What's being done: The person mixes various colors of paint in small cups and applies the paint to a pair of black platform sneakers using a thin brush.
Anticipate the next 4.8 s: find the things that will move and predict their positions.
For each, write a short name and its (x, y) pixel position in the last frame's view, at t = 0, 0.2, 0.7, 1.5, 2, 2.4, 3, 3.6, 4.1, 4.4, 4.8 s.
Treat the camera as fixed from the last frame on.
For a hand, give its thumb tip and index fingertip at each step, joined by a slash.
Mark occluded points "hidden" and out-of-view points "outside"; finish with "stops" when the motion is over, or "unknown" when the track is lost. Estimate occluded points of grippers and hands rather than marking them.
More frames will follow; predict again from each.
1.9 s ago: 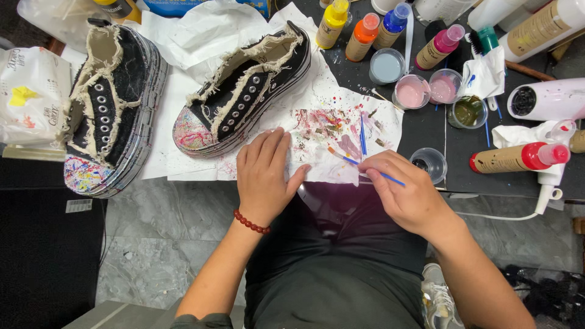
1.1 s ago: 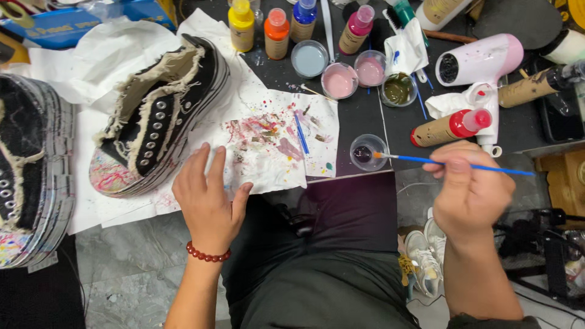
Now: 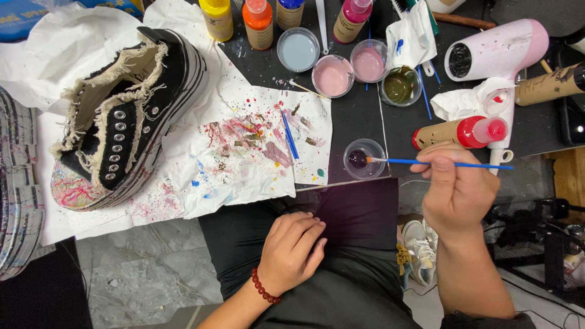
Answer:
thin blue paintbrush: (437, 164) (441, 164) (438, 165) (438, 188) (417, 193) (378, 195) (330, 198) (246, 214) (231, 229) (236, 213) (259, 226)
black platform sneaker with paint-splattered toe: (131, 121) (131, 121) (131, 121) (124, 118) (69, 71) (44, 95) (145, 98) (127, 124) stops
left hand: (324, 240)/(322, 224) (322, 243)/(321, 229) (278, 249)/(277, 243) (126, 85)/(122, 80) (12, 22)/outside outside (89, 39)/(82, 48) (245, 248)/(230, 224) (233, 259)/(208, 235) (240, 269)/(216, 262) (245, 261)/(222, 238)
right hand: (438, 151)/(426, 158) (449, 151)/(431, 160) (442, 153)/(427, 160) (460, 191)/(431, 189) (447, 216)/(425, 200) (399, 230)/(385, 206) (346, 232)/(329, 216) (262, 230)/(252, 221) (244, 246)/(243, 246) (248, 223)/(246, 224) (273, 241)/(268, 242)

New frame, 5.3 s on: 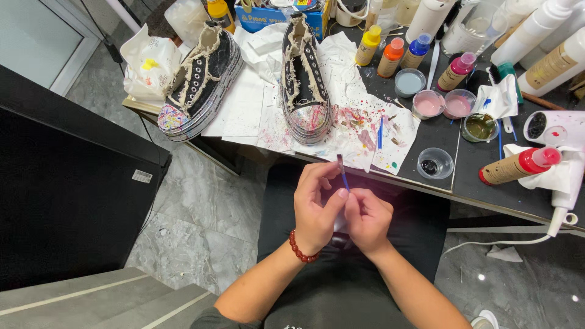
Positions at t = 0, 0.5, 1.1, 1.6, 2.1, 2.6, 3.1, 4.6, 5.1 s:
thin blue paintbrush: (346, 182) (338, 183) (319, 174) (304, 178) (319, 175) (358, 192) (342, 185) (356, 179) (381, 190)
left hand: (344, 193)/(336, 165) (336, 190)/(326, 161) (301, 187)/(295, 172) (287, 178)/(289, 156) (277, 178)/(285, 163) (309, 185)/(317, 175) (330, 183)/(334, 167) (282, 89)/(276, 91) (306, 35)/(296, 40)
right hand: (349, 194)/(347, 196) (345, 196)/(342, 198) (324, 185)/(327, 185) (310, 187)/(311, 188) (325, 188)/(327, 188) (364, 206)/(357, 207) (348, 197)/(344, 198) (361, 195)/(357, 197) (387, 205)/(379, 206)

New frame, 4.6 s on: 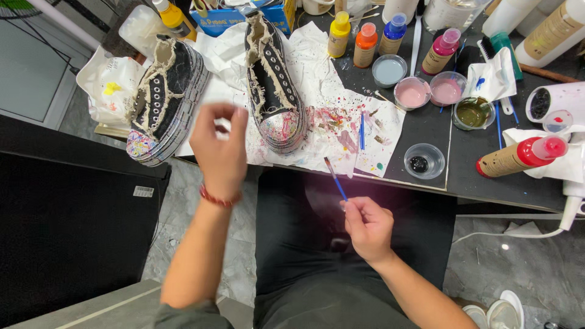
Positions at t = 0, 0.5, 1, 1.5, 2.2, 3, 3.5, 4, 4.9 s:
thin blue paintbrush: (341, 189) (367, 197) (380, 210) (475, 189) (457, 161) (467, 163) (341, 179) (333, 164) (318, 171)
black platform sneaker with paint-splattered toe: (274, 84) (267, 82) (251, 60) (278, 98) stops
left hand: (241, 112)/(236, 114) (264, 45)/(255, 52) (242, 46)/(229, 40) (280, 102)/(272, 92) (237, 131)/(223, 125) (246, 172)/(238, 169) (330, 193)/(327, 168) (314, 179)/(313, 152) (304, 193)/(297, 164)
right hand: (347, 205)/(344, 207) (375, 214)/(367, 215) (389, 223)/(379, 225) (497, 206)/(496, 200) (490, 179)/(493, 177) (505, 183)/(505, 178) (348, 190)/(349, 184) (345, 174)/(346, 169) (332, 178)/(331, 175)

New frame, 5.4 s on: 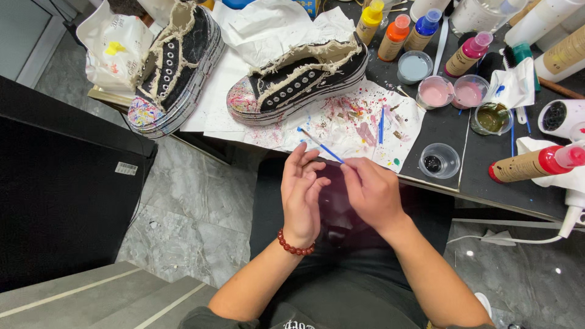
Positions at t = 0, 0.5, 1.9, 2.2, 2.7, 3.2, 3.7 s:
thin blue paintbrush: (331, 154) (328, 151) (305, 153) (296, 167) (302, 161) (298, 166) (302, 152)
left hand: (311, 176)/(305, 148) (299, 178)/(295, 157) (287, 186)/(283, 170) (279, 191)/(272, 163) (279, 191)/(276, 170) (273, 182)/(275, 150) (276, 198)/(276, 184)
right hand: (345, 167)/(347, 164) (339, 161)/(341, 160) (316, 163)/(316, 160) (311, 177)/(311, 173) (314, 171)/(315, 167) (311, 176)/(311, 173) (314, 163)/(315, 161)

